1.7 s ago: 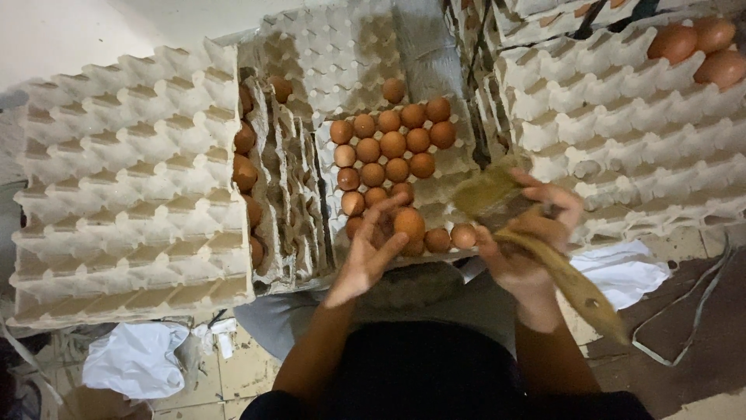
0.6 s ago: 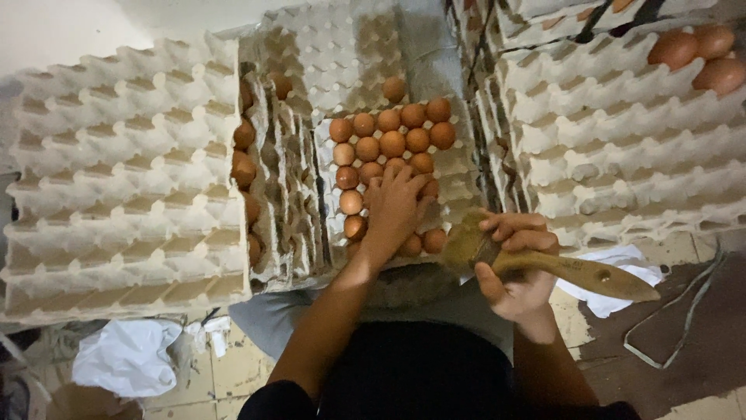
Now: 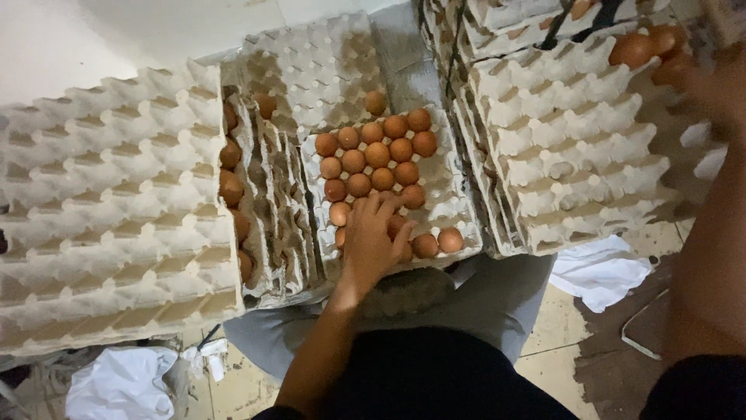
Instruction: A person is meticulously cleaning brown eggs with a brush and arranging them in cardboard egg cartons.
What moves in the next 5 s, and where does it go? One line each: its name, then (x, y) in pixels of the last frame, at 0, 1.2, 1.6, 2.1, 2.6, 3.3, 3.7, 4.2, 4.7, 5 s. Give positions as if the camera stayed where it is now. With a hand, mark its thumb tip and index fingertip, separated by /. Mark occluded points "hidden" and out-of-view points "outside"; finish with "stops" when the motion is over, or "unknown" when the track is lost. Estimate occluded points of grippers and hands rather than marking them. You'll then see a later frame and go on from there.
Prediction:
wooden-handled paintbrush: hidden (457, 251) (441, 280) (447, 255) (434, 261) (442, 255) (437, 259) (443, 264) (463, 266) (462, 264)
brown egg: (673, 71) (396, 262) (377, 242) (373, 250) (373, 240) (378, 250) (377, 249) (380, 244) (386, 245) (387, 246)
left hand: (415, 223)/(406, 200) (392, 257)/(406, 239) (376, 248)/(386, 228) (373, 250)/(384, 226) (362, 236)/(383, 219) (363, 241)/(385, 225) (366, 239)/(388, 226) (371, 237)/(393, 221) (395, 261)/(388, 222) (397, 259)/(392, 222)
right hand: (662, 74)/(678, 58) (425, 285)/(442, 262) (408, 288)/(417, 267) (402, 261)/(425, 237) (391, 271)/(413, 253) (403, 260)/(426, 247) (401, 262)/(422, 250) (406, 268)/(430, 257) (420, 268)/(447, 249) (416, 269)/(444, 245)

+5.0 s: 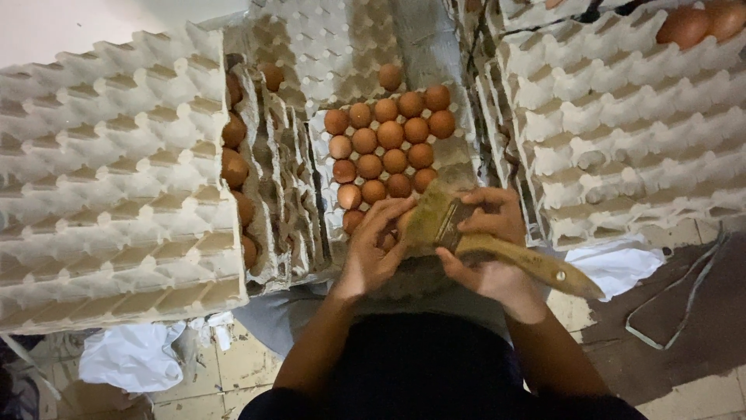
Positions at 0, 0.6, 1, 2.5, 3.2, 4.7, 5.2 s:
wooden-handled paintbrush: (486, 243) (507, 228) (548, 244) outside (447, 248) (476, 263) (464, 266)
brown egg: (408, 222) (412, 220) (432, 206) (433, 206) (433, 206) hidden hidden
brown egg: (683, 27) (683, 27) (683, 27) hidden hidden (397, 219) (396, 213)
left hand: (416, 235)/(412, 197) (421, 235)/(411, 198) (436, 221)/(436, 198) (434, 217)/(430, 204) (432, 245)/(434, 223) (386, 223)/(402, 199) (382, 216)/(410, 199)
right hand: (437, 246)/(469, 222) (456, 223)/(491, 213) (486, 231)/(537, 221) (682, 25)/outside (443, 270)/(438, 228) (419, 273)/(448, 248) (416, 266)/(438, 246)

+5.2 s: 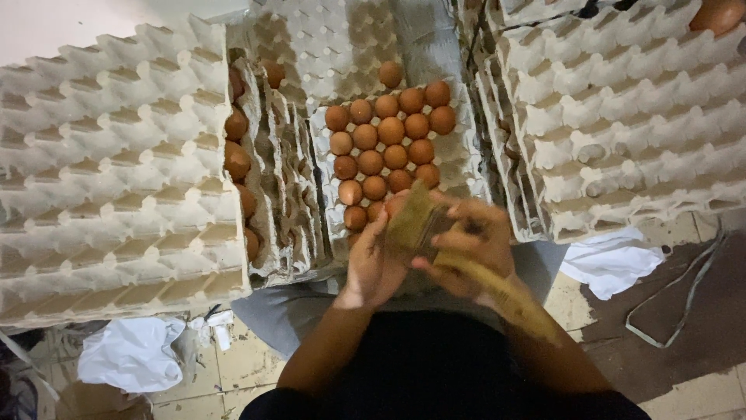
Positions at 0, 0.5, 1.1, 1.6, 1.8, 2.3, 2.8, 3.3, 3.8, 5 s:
wooden-handled paintbrush: (464, 259) (470, 237) (501, 245) (493, 233) (486, 249) (473, 261) (476, 238) (468, 255) (459, 271) (600, 264)
brown egg: (396, 208) (397, 217) (406, 216) (409, 221) (405, 219) (389, 220) (399, 221) (399, 210) (401, 203) (458, 168)
left hand: (383, 210)/(410, 194) (384, 212)/(409, 196) (408, 229)/(402, 190) (416, 230)/(410, 198) (414, 229)/(410, 199) (384, 227)/(402, 195) (389, 214)/(409, 191) (388, 205)/(412, 187) (396, 202)/(425, 187) (457, 183)/(457, 151)
right hand: (416, 260)/(438, 239) (424, 240)/(455, 222) (443, 255)/(478, 228) (435, 237)/(474, 214) (427, 250)/(462, 225) (416, 267)/(447, 242) (424, 241)/(458, 222) (415, 254)/(447, 238) (413, 259)/(440, 247) (539, 253)/(581, 238)

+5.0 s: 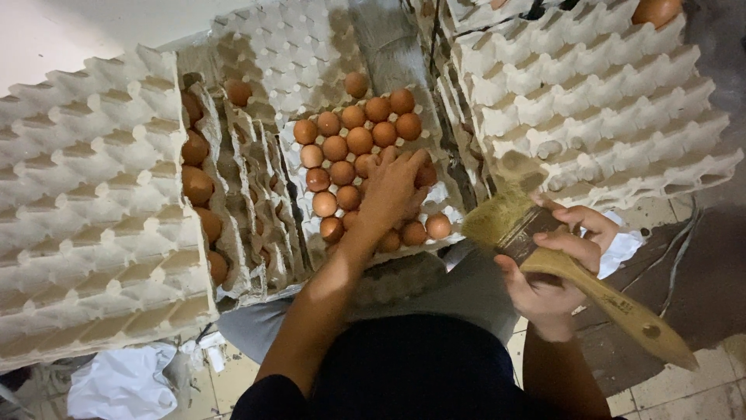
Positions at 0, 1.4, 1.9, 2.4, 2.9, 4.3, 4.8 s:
wooden-handled paintbrush: (557, 264) outside outside (532, 139) (441, 220) (442, 226) (430, 237)
brown egg: (424, 175) (393, 183) stops
brown egg: (657, 9) hidden hidden hidden (395, 234) (363, 232) (361, 222)
left hand: (428, 189)/(425, 158) (387, 230)/(379, 204) (381, 237)/(374, 213) (412, 260)/(410, 219) (387, 221)/(402, 219) (371, 241)/(374, 203) (349, 224)/(371, 198)
right hand: (500, 257)/(539, 239) (636, 8)/outside (640, 5)/outside (542, 176)/(545, 138) (429, 237)/(437, 221) (394, 243)/(422, 208) (385, 249)/(412, 223)

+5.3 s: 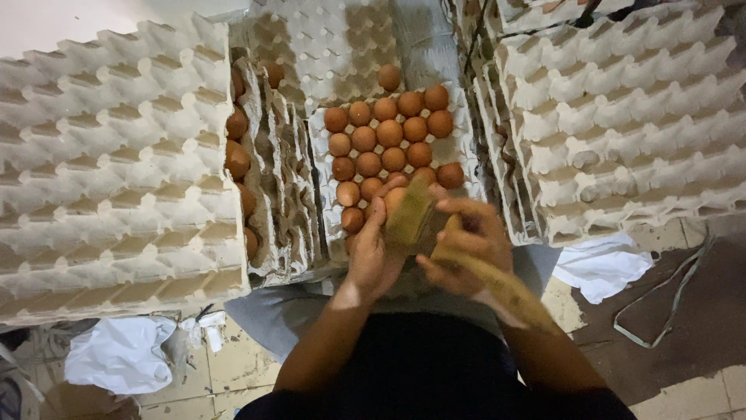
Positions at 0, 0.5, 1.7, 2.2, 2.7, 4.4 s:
wooden-handled paintbrush: (460, 257) (480, 234) (514, 213) (506, 242) (491, 254) (564, 265)
brown egg: (395, 202) (406, 215) (421, 218) (417, 216) (406, 202) (444, 146)
left hand: (378, 194)/(411, 183) (394, 203)/(422, 185) (417, 225)/(421, 192) (429, 231)/(420, 196) (397, 206)/(409, 184) (445, 158)/(448, 140)
right hand: (416, 253)/(442, 235) (436, 237)/(467, 224) (460, 226)/(498, 204) (447, 245)/(484, 220) (437, 258)/(473, 234) (501, 268)/(544, 245)

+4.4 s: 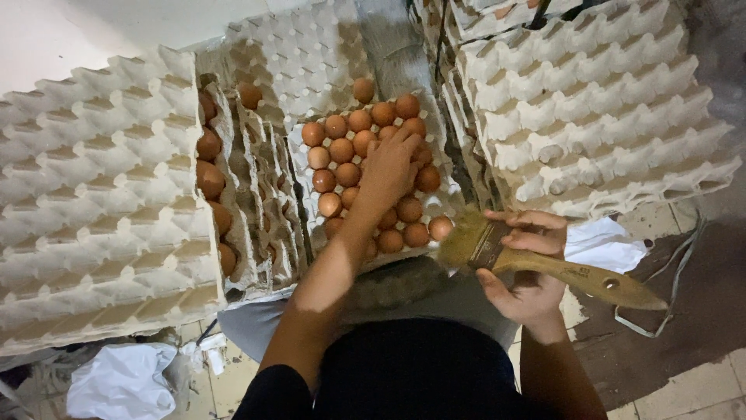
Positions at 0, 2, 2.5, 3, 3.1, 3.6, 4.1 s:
wooden-handled paintbrush: (530, 260) hidden (707, 20) (716, 38) (719, 90) (645, 245) (623, 221)
empty cardboard egg tray: (589, 113) (585, 104) outside hidden hidden hidden hidden
brown egg: hidden hidden (536, 195) (536, 195) (536, 195) (537, 188) (511, 182)
left hand: (418, 166)/(420, 148) (478, 218)/(441, 156) outside unknown

